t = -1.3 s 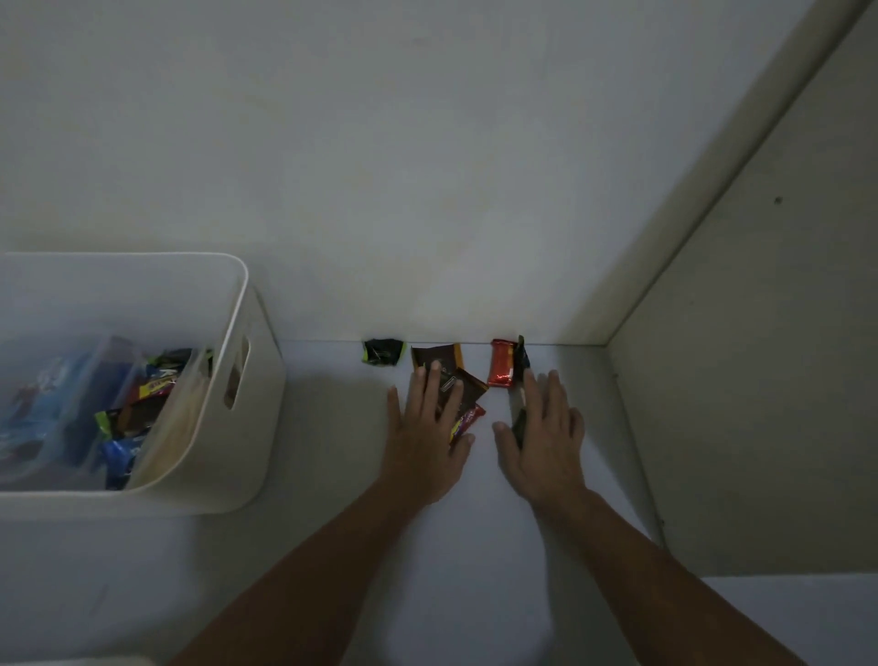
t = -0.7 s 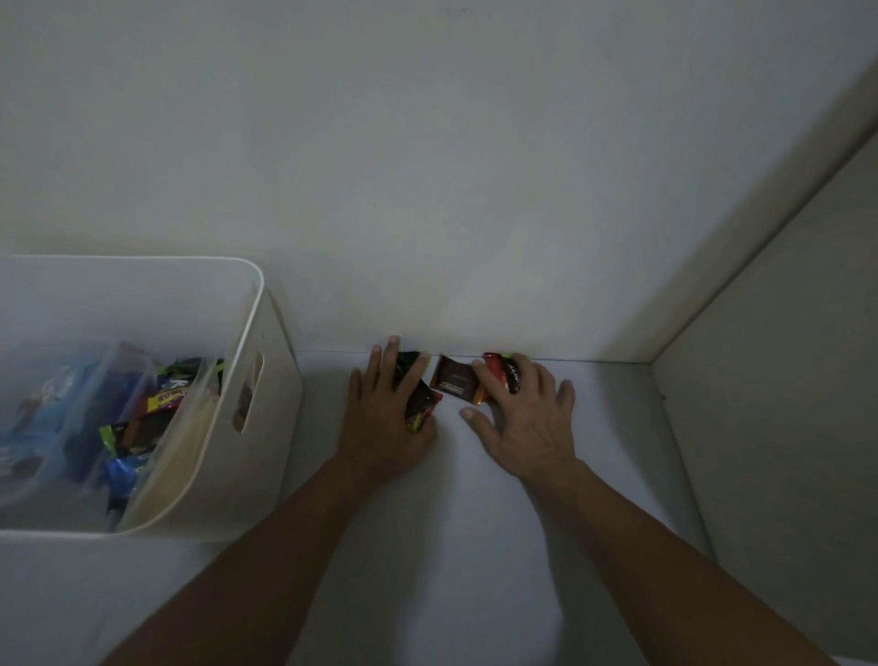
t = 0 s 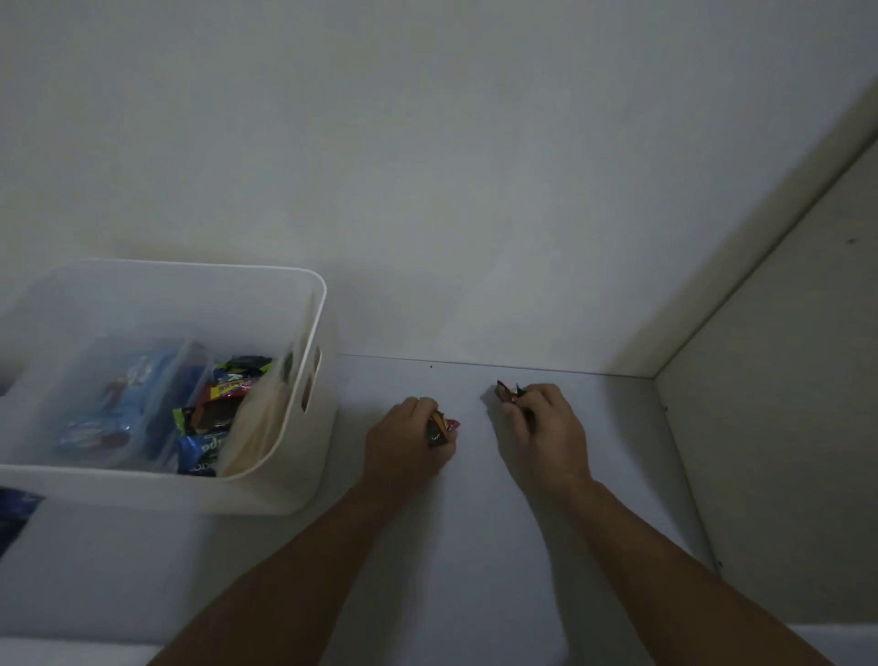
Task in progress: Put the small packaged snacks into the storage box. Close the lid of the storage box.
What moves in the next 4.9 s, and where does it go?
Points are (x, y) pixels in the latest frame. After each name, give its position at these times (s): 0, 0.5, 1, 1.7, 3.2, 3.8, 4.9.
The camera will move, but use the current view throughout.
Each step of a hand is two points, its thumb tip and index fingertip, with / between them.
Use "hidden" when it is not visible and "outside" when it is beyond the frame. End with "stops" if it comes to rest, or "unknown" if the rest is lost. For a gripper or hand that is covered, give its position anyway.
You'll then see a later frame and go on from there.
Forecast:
bunch of small dark snack packets: (439, 428) (315, 295) (169, 338) hidden hidden hidden hidden
bunch of brown and black-green snack packets: (512, 395) (426, 298) (258, 329) (324, 326) (234, 377) stops
small red snack packet: (475, 411) (438, 446) (438, 446) (438, 446) (201, 310) (85, 470) hidden
white box lid: (75, 654) (75, 654) (75, 654) (75, 654) (75, 654) (75, 654) outside
left hand: (452, 433)/(434, 419) (347, 291)/(315, 294) (195, 339)/(180, 343) (190, 291)/(186, 330) (126, 372)/(117, 397) outside outside
right hand: (509, 407)/(516, 417) (423, 273)/(435, 298) (238, 302)/(236, 313) (279, 196)/(284, 267) (201, 316)/(246, 302) (201, 485)/(208, 476) outside

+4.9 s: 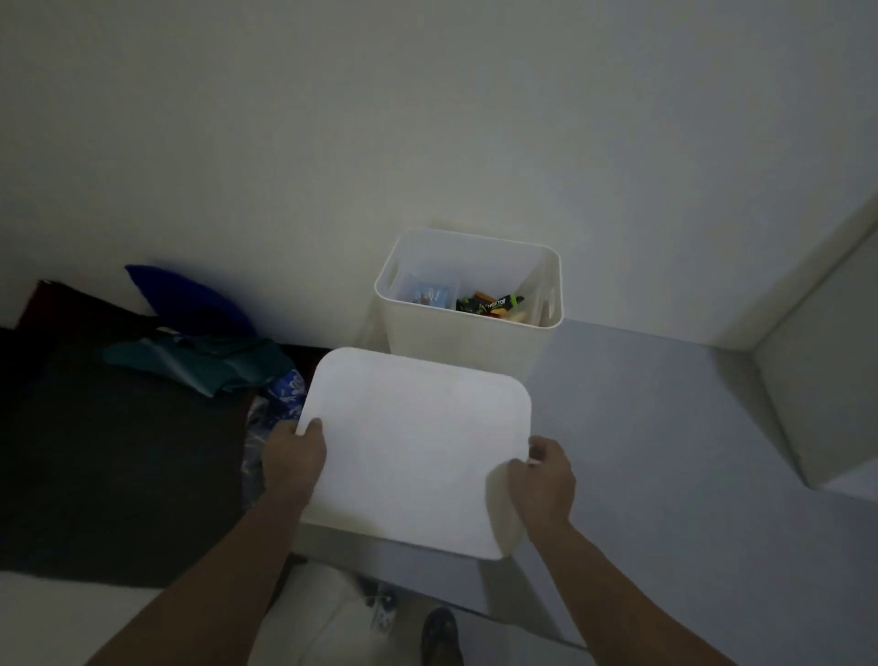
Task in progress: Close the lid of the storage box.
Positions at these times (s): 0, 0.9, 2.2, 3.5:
white box lid: (414, 450) (476, 282) (498, 303) (500, 304)
white storage box: (469, 305) (469, 305) (487, 347) (488, 348)
left hand: (316, 422)/(305, 430) (408, 262)/(395, 261) (415, 287)/(419, 269) (459, 269)/(444, 245)
right hand: (520, 466)/(528, 443) (572, 288)/(566, 280) (591, 306)/(597, 290) (553, 287)/(572, 269)

